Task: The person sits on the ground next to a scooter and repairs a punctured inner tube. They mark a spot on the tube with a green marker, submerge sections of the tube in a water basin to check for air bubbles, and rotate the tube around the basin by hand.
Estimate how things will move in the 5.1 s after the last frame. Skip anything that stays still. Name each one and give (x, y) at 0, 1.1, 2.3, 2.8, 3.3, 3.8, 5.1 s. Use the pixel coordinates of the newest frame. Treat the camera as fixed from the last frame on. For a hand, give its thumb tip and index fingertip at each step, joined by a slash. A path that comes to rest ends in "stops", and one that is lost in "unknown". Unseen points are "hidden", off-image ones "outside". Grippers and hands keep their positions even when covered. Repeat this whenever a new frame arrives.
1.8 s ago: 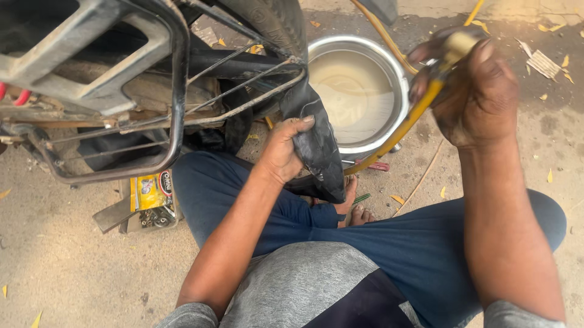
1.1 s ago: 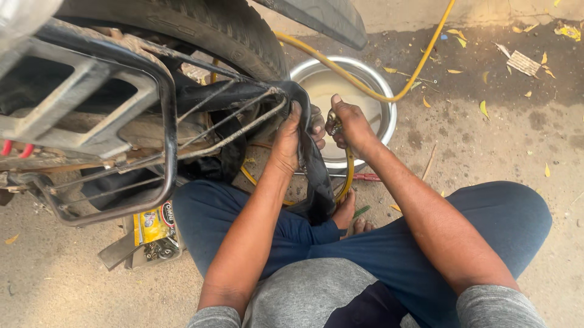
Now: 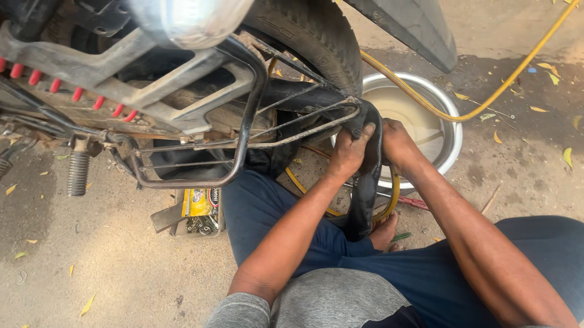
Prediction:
black rubber inner tube: (368, 159) (386, 167) (406, 161) (366, 141) (417, 119) (392, 115) (405, 91)
yellow air hose: (395, 187) (416, 200) (270, 179) stops
left hand: (371, 128)/(371, 121) (389, 146)/(386, 135) (198, 146)/(190, 139) (195, 114)/(194, 108) (198, 130)/(185, 126) (158, 115)/(149, 99) (185, 102)/(173, 90)
right hand: (378, 119)/(367, 133) (390, 138)/(380, 149) (346, 172)/(364, 113) (257, 92)/(268, 48) (331, 109)/(341, 55) (330, 2)/(315, 18) (345, 76)/(358, 29)

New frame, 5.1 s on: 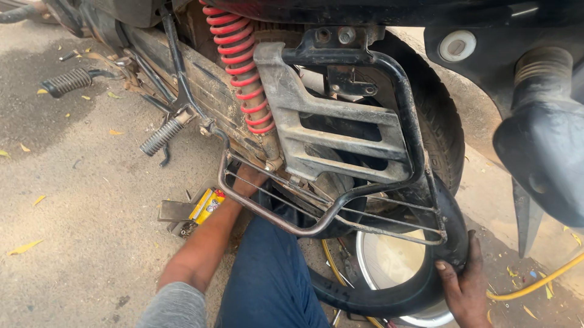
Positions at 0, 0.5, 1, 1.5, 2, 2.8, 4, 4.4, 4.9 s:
black rubber inner tube: (443, 269) (438, 266) (438, 284) (416, 297) (416, 297) (416, 297) (416, 297) (416, 297) (414, 271)
yellow air hose: (338, 273) (338, 273) (338, 273) (338, 273) outside hidden outside outside (332, 322)
left hand: (274, 168)/(271, 151) (291, 165)/(287, 151) (294, 216)/(285, 201) outside/(362, 311) outside outside (340, 297)/(344, 292) (325, 267)/(328, 267) (326, 216)/(332, 233)
right hand: (440, 263)/(474, 235) (449, 231)/(471, 194) outside outside outside unknown

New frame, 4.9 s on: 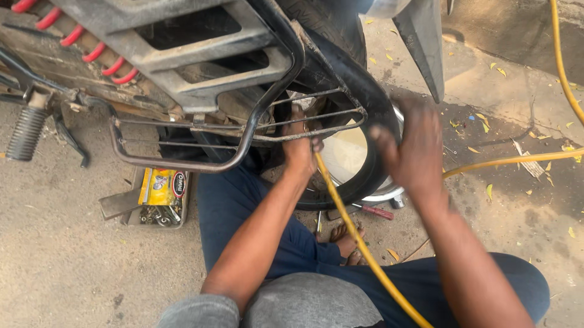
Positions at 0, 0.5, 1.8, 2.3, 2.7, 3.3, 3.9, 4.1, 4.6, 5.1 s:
black rubber inner tube: (381, 132) (332, 154) (321, 168) (328, 164) (328, 163) (338, 169) (376, 183) (373, 198) (413, 170) (403, 166)
yellow air hose: (333, 191) (315, 205) (297, 210) (300, 202) (300, 200) (304, 205) (305, 264) (281, 237) stops
left hand: (296, 114)/(306, 126) (287, 131)/(296, 138) (283, 140)/(290, 144) (287, 131)/(295, 136) (289, 132)/(295, 138) (291, 131)/(296, 138) (293, 208)/(290, 205) (297, 222)/(297, 212) (293, 194)/(299, 164) (289, 179)/(293, 150)
right hand: (376, 139)/(396, 114) (334, 151)/(344, 127) (295, 145)/(295, 134) (298, 143)/(303, 122) (301, 142)/(306, 122) (311, 142)/(317, 117) (327, 226)/(334, 218) (339, 233)/(339, 220) (398, 187)/(395, 169) (305, 205)/(305, 193)

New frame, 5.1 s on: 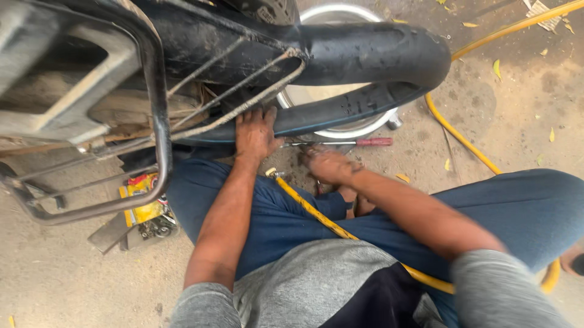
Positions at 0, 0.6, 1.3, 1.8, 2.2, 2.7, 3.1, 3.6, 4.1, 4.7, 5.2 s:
black rubber inner tube: (411, 73) (394, 86) (375, 90) (376, 85) (357, 88) (327, 96) (329, 96) (324, 103) (328, 98) (329, 99) (322, 99)
round metal water basin: (339, 73) (339, 73) (339, 73) (339, 73) (309, 82) (277, 110) (272, 120) (258, 144) (269, 142) (271, 143) (287, 137)
red-handled screwdriver: (351, 142) (351, 142) (443, 149) (415, 161) stops
rusty metal rod tool: hidden hidden (409, 125) (421, 130) stops
left hand: (281, 141)/(273, 107) (271, 144)/(263, 111) (266, 139)/(257, 107) (272, 142)/(261, 107) (255, 150)/(245, 112) (233, 158)/(222, 118) (230, 159)/(222, 126) (226, 166)/(218, 132) (231, 160)/(230, 128) (232, 160)/(233, 129) (238, 152)/(262, 130)
right hand: (309, 165)/(305, 151) (307, 159)/(310, 154) (402, 138)/(410, 135) (342, 157)/(344, 154) (347, 148)/(353, 144) (286, 157)/(293, 141) (247, 151)/(262, 148) (232, 186)/(236, 186) (256, 203)/(260, 195) (262, 201)/(265, 192) (309, 129)/(303, 110)

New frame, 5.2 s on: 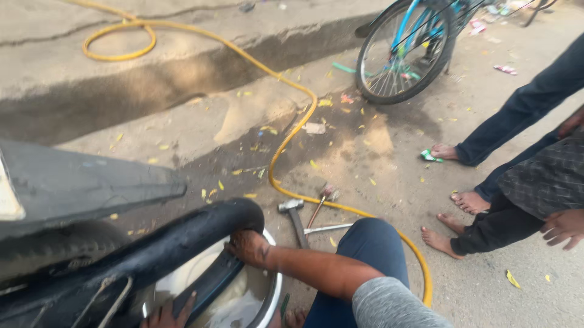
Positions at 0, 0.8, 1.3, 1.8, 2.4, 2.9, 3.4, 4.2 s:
black rubber inner tube: (233, 223) (224, 222) (224, 219) (221, 218) (222, 219) (235, 222) (263, 236) (282, 241)
left hand: (183, 316)/(196, 280) (185, 294)/(190, 284) (186, 292)/(190, 281) (185, 293)/(192, 279) (185, 293)/(191, 278) (193, 306)/(201, 284) outside outside
right hand: (236, 250)/(223, 240) (219, 249)/(210, 240) (217, 247)/(211, 239) (218, 248)/(207, 238) (218, 249)/(213, 242) (230, 252)/(223, 242) (264, 274)/(267, 268) (302, 298)/(294, 280)

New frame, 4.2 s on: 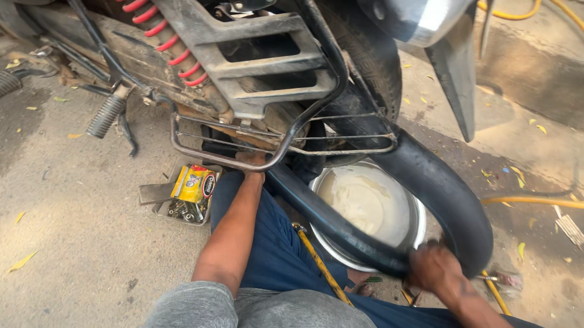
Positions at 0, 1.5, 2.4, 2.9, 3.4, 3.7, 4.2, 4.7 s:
black rubber inner tube: (456, 232) (374, 97) (374, 97) (387, 145) (395, 142) (378, 154) (347, 129) (360, 140)
left hand: (261, 136)/(257, 135) (272, 117)/(276, 105) (282, 100)/(286, 82) (281, 115)/(277, 90) (271, 100)/(254, 99) (268, 98)/(249, 94) (268, 78)/(261, 64) (261, 97)/(246, 84)
right hand: (408, 277)/(417, 262) (378, 35)/(396, 10) (372, 12)/outside (391, 101)/(413, 77) (393, 106)/(420, 79) (376, 112)/(391, 103) (348, 82)/(367, 69) (364, 107)/(392, 80)

